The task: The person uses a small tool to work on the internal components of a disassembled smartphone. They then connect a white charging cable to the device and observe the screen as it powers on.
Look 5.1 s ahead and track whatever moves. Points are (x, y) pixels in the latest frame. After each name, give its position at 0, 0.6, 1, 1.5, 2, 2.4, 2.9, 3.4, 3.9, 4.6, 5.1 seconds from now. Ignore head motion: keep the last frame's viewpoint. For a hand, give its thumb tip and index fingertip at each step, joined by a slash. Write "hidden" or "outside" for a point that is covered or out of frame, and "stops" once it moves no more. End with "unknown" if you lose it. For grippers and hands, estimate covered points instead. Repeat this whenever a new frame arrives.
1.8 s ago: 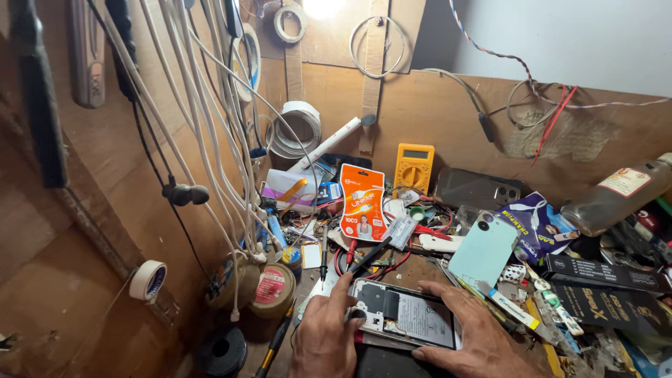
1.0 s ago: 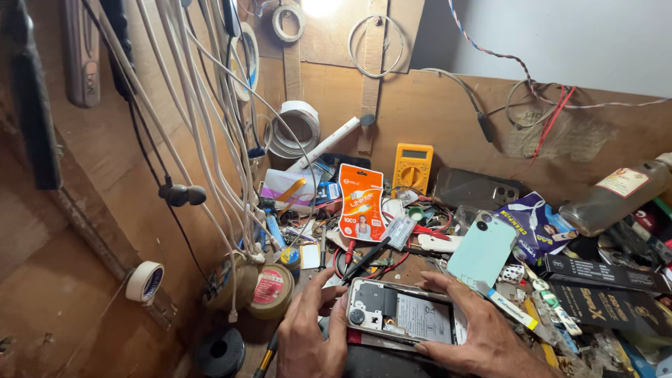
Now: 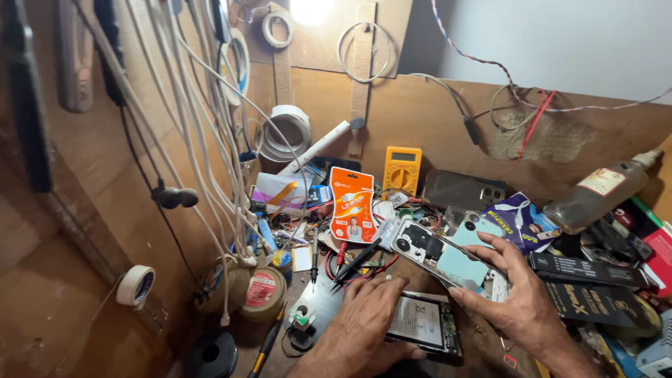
disassembled smartphone: (413, 320) (413, 321) (412, 321) (392, 324) stops
phone inner frame with camera cutouts: (446, 259) (464, 260) (459, 261) (453, 261) (457, 274) stops
left hand: (415, 359)/(401, 279) (413, 359)/(402, 282) (432, 354)/(410, 278) (468, 357)/(468, 343) (373, 317)/(365, 283) (310, 331)/(300, 310) outside/(251, 361) outside outside outside outside
right hand: (454, 292)/(484, 236) (465, 284)/(508, 239) (461, 289)/(503, 244) (455, 282)/(494, 239) (382, 312)/(388, 277) (317, 340)/(310, 305) outside outside outside outside outside

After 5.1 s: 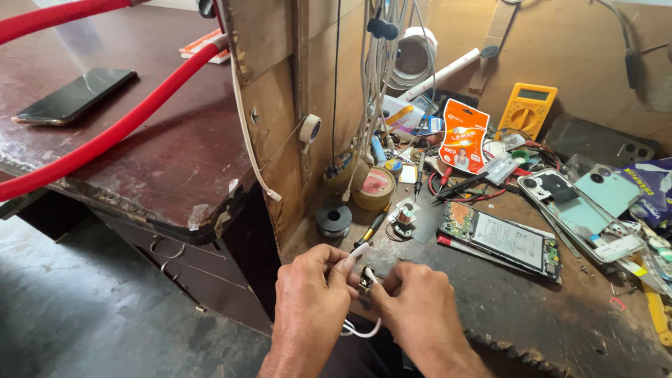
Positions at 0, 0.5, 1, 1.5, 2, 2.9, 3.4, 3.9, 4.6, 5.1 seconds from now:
disassembled smartphone: (500, 239) (500, 239) (500, 239) (500, 239) (500, 239) (515, 212) (514, 213) (509, 212) (498, 199) (464, 179)
white charging cable: (364, 332) (354, 312) (437, 257) (556, 193) (515, 285) (545, 276) (543, 304) (534, 302) (519, 297) (516, 289)
left hand: (350, 256)/(350, 258) (342, 246)/(348, 252) (456, 172)/(457, 189) (546, 207)/(539, 210) (508, 223)/(505, 196) (503, 237)/(528, 170) (491, 242)/(530, 177) (517, 229)/(531, 143) (464, 166)/(508, 172) (448, 144)/(468, 150)
right hand: (374, 282)/(388, 292) (362, 287)/(378, 285) (374, 292)/(370, 285) (558, 196)/(533, 194) (572, 230)/(545, 236) (629, 250)/(596, 242) (550, 232)/(548, 240) (539, 241)/(542, 240) (531, 234)/(528, 233) (520, 231)/(510, 221)

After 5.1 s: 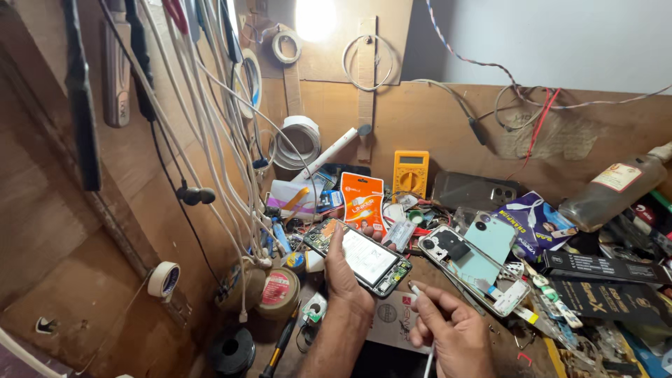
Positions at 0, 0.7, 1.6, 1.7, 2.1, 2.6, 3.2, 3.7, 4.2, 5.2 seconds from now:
disassembled smartphone: (359, 256) (357, 258) (358, 259) (359, 258) (369, 261) (374, 261) (374, 261) (366, 255) stops
white charging cable: (429, 360) (422, 372) (424, 371) (426, 366) (431, 369) (428, 368) (429, 368) (430, 367) (414, 361) (415, 367)
left hand: (337, 225)/(358, 225) (334, 231)/(354, 227) (357, 236)/(370, 231) (358, 236)/(369, 231) (372, 243)/(376, 236) (389, 268)/(382, 246) (402, 289)/(380, 263) (395, 276)/(383, 259) (390, 270)/(382, 256) (392, 278)/(377, 257)
right hand: (419, 297)/(412, 284) (409, 298)/(412, 291) (411, 305)/(410, 296) (417, 302)/(416, 295) (413, 293)/(415, 301) (416, 294)/(421, 296) (416, 292)/(419, 296) (424, 292)/(414, 282) (409, 291)/(410, 285) (405, 295)/(405, 292)

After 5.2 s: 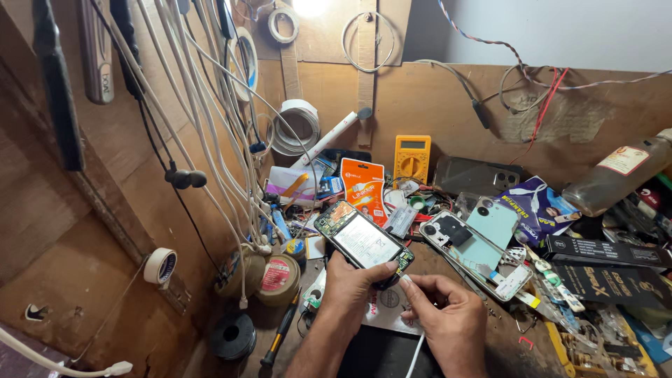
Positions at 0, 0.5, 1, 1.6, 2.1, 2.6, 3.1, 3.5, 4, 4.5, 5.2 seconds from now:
disassembled smartphone: (364, 242) (365, 244) (365, 245) (373, 244) (372, 243) (369, 243) (369, 244) (369, 246) (366, 234) (386, 235) (401, 227)
white charging cable: (416, 355) (415, 357) (415, 357) (430, 329) (426, 327) (415, 329) (411, 328) (410, 329) (412, 324) (425, 305) (438, 284)
left hand: (393, 266)/(378, 245) (396, 270)/(380, 251) (394, 271)/(374, 252) (401, 273)/(377, 244) (370, 246)/(376, 235) (343, 241)/(366, 230) (343, 243)/(372, 233) (348, 242)/(368, 235) (365, 245)/(371, 233) (343, 237)/(379, 235) (322, 236)/(358, 224)
right hand: (406, 284)/(406, 281) (406, 284)/(408, 282) (405, 286)/(407, 283) (422, 263)/(413, 251) (418, 264)/(408, 251) (399, 274)/(400, 254) (393, 277)/(396, 256) (392, 277)/(395, 251) (387, 283)/(390, 246) (419, 264)/(410, 240) (441, 248)/(422, 233)

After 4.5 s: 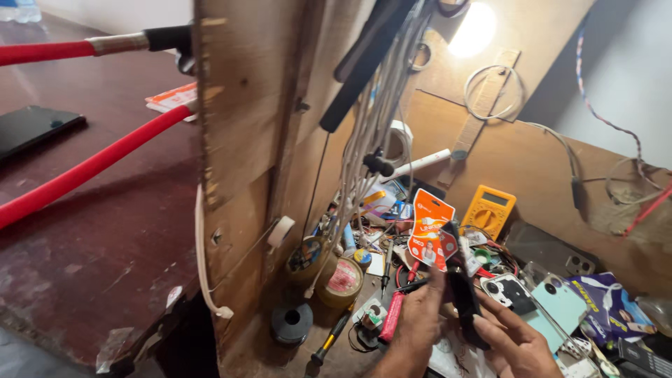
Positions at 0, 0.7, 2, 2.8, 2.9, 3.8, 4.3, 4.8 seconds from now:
disassembled smartphone: (464, 286) (478, 283) (479, 289) (483, 291) stops
white charging cable: (482, 372) (493, 355) (492, 368) (495, 366) (496, 367) stops
left hand: (437, 272)/(466, 284) (412, 263)/(435, 264) (416, 267)/(454, 284) (418, 268)/(453, 279) (419, 268)/(454, 282) (425, 271)/(452, 279) stops
right hand: (483, 327)/(475, 299) (509, 319)/(486, 296) (512, 327)/(486, 303) (515, 329)/(492, 304) (515, 329)/(492, 305) (520, 329)/(493, 302) stops

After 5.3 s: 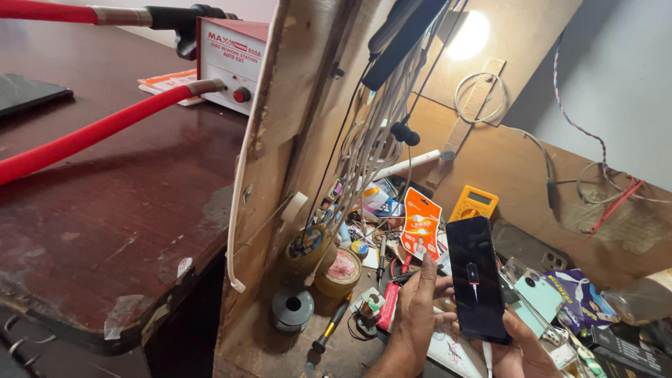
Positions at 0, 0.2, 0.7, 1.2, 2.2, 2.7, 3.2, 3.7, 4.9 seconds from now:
disassembled smartphone: (477, 279) (477, 280) (475, 276) (484, 272) (491, 279) (482, 280) (472, 285) stops
white charging cable: (488, 361) (489, 363) (486, 373) outside (498, 374) (487, 365) hidden hidden hidden
left hand: (424, 259)/(453, 274) (424, 258)/(455, 274) (420, 255)/(444, 267) (436, 241)/(459, 267) (449, 254)/(470, 280) (495, 288)/(488, 278) (493, 291)/(486, 280) stops
right hand: (509, 316)/(478, 293) (509, 315)/(482, 292) (510, 316)/(469, 295) (521, 312)/(475, 286) (527, 313)/(475, 292) (503, 323)/(485, 300) (495, 322)/(479, 306) (501, 277)/(487, 274) (492, 273)/(485, 276)

